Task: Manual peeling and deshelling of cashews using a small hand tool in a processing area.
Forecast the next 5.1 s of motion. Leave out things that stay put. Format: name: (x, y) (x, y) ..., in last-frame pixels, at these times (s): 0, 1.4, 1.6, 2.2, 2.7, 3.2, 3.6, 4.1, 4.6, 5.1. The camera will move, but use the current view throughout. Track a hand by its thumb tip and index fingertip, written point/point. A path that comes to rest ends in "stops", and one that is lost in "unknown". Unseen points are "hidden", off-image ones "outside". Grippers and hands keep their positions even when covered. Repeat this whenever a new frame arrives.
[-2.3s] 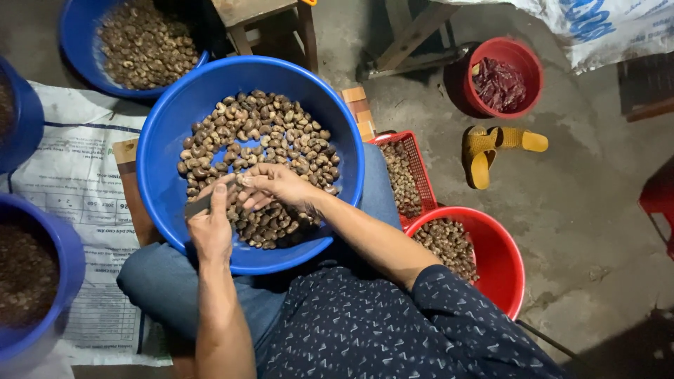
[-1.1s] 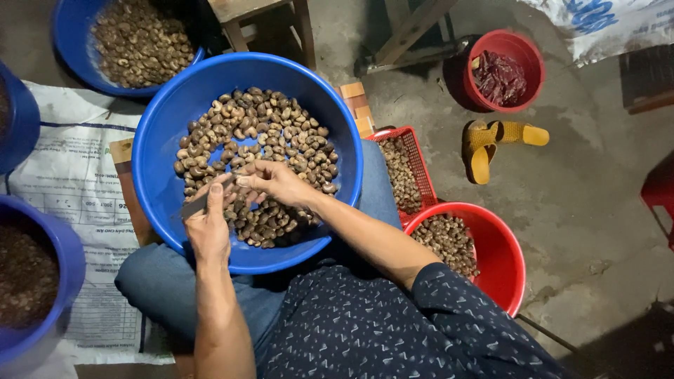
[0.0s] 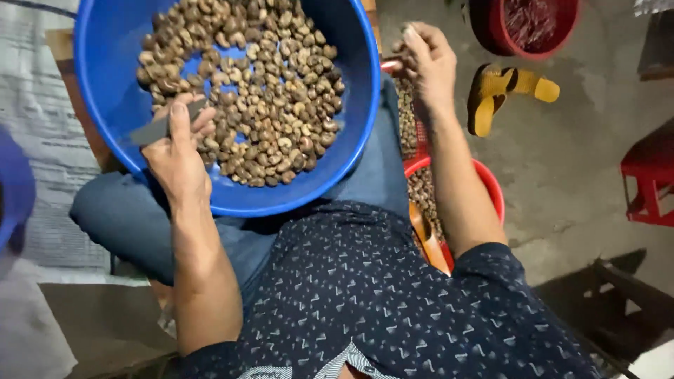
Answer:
small metal peeling knife: (163, 125) (185, 123) (191, 126) (189, 122) (195, 125) (177, 124) (171, 124) (157, 132) (161, 133) (181, 131)
left hand: (179, 109)/(186, 97) (200, 106)/(212, 97) (208, 106)/(218, 95) (208, 105)/(216, 95) (217, 104)/(225, 94) (188, 104)/(198, 94) (183, 106)/(192, 96) (174, 114)/(181, 103) (177, 117)/(181, 104) (199, 112)/(207, 103)
right hand: (407, 37)/(405, 30) (279, 96)/(281, 82) (258, 92)/(252, 81) (242, 104)/(235, 91) (245, 102)/(237, 89) (415, 55)/(418, 51) (440, 80)/(458, 79) (370, 108)/(365, 89) (406, 34)/(417, 46) (243, 39)/(218, 6)

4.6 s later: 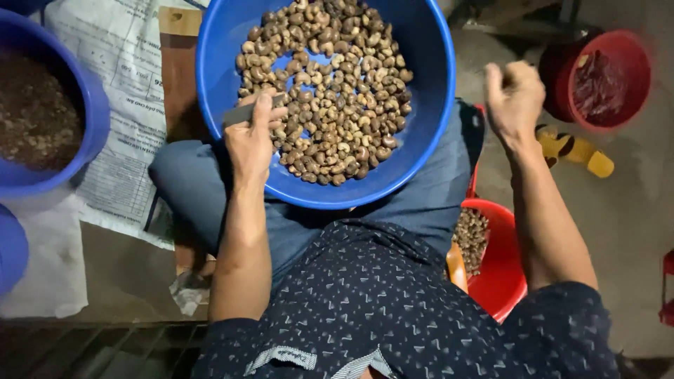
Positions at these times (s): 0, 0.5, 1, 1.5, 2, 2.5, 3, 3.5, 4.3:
small metal peeling knife: (249, 111) (266, 114) (271, 110) (266, 111) stops
left hand: (267, 100)/(271, 90) (286, 101)/(293, 94) (289, 96)/(296, 90) (284, 96)/(291, 91) (281, 97)/(287, 88) (281, 99)/(288, 88) (285, 99)/(292, 91) stops
right hand: (486, 74)/(494, 87) (332, 47)/(320, 14) (317, 86)/(319, 72) (304, 101)/(303, 83) (308, 101)/(302, 88) (309, 103)/(302, 88) (308, 108)/(302, 89) (305, 113)/(308, 92) (307, 110)/(310, 94)

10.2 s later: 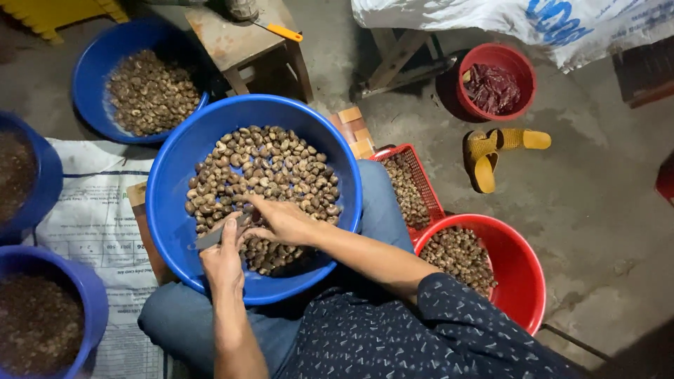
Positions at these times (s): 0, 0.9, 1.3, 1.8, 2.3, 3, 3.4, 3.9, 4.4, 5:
left hand: (233, 213)/(234, 216) (232, 222)/(237, 216) (229, 223)/(234, 216) (230, 222)/(235, 215) (231, 223)/(236, 216) (228, 222)/(234, 216) stops
right hand: (249, 232)/(245, 202) (253, 224)/(251, 210) (255, 221)/(252, 207) (255, 222)/(255, 211) (254, 222)/(261, 214) (255, 221)/(256, 207) (250, 223)/(250, 207) stops

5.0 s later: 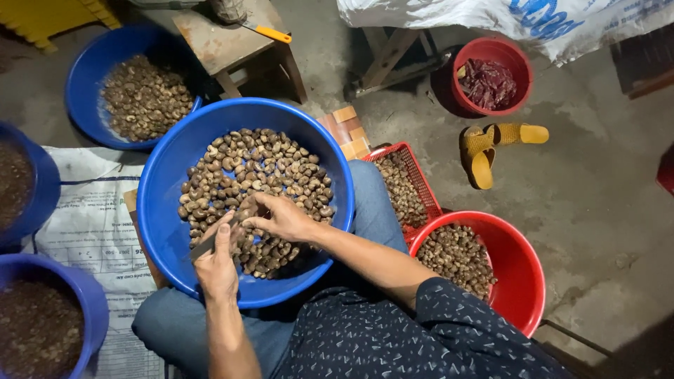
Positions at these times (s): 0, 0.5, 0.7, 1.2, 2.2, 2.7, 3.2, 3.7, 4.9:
small metal peeling knife: (210, 243) (209, 242) (209, 242) (210, 241) (195, 239) (195, 238) (201, 238) stops
left hand: (223, 227)/(227, 218) (224, 225)/(228, 218) (223, 226)/(228, 218) (222, 225)/(227, 216) (200, 226)/(210, 219) (208, 225)/(209, 218) (213, 225)/(214, 216) (215, 226)/(217, 217) (221, 224)/(226, 217)
right hand: (247, 225)/(247, 207) (248, 225)/(249, 208) (248, 225)/(250, 211) (247, 225)/(249, 219) (257, 203)/(257, 195) (406, 164)/(410, 162) (411, 185)/(414, 182) (398, 159)/(403, 149) (262, 196)/(266, 186)

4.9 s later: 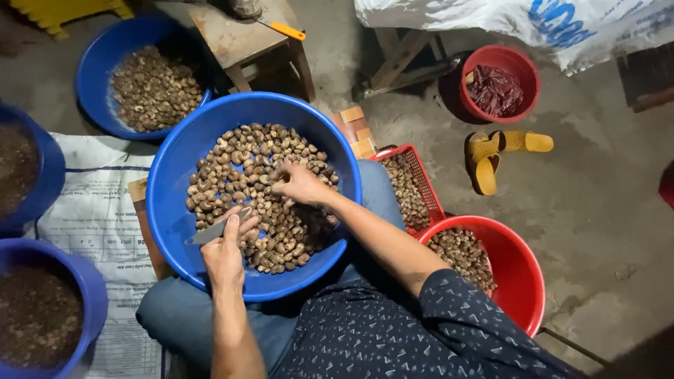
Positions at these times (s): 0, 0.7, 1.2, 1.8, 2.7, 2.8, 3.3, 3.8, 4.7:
cashew nut: (275, 183) (244, 213) stops
right hand: (272, 191)/(276, 181) (249, 215)/(244, 200) (249, 212)/(243, 200) (250, 212)/(244, 198) (246, 217)/(251, 201) (245, 218)/(252, 202) (246, 219)/(255, 203) (249, 216)/(251, 200) (250, 216)/(250, 200)

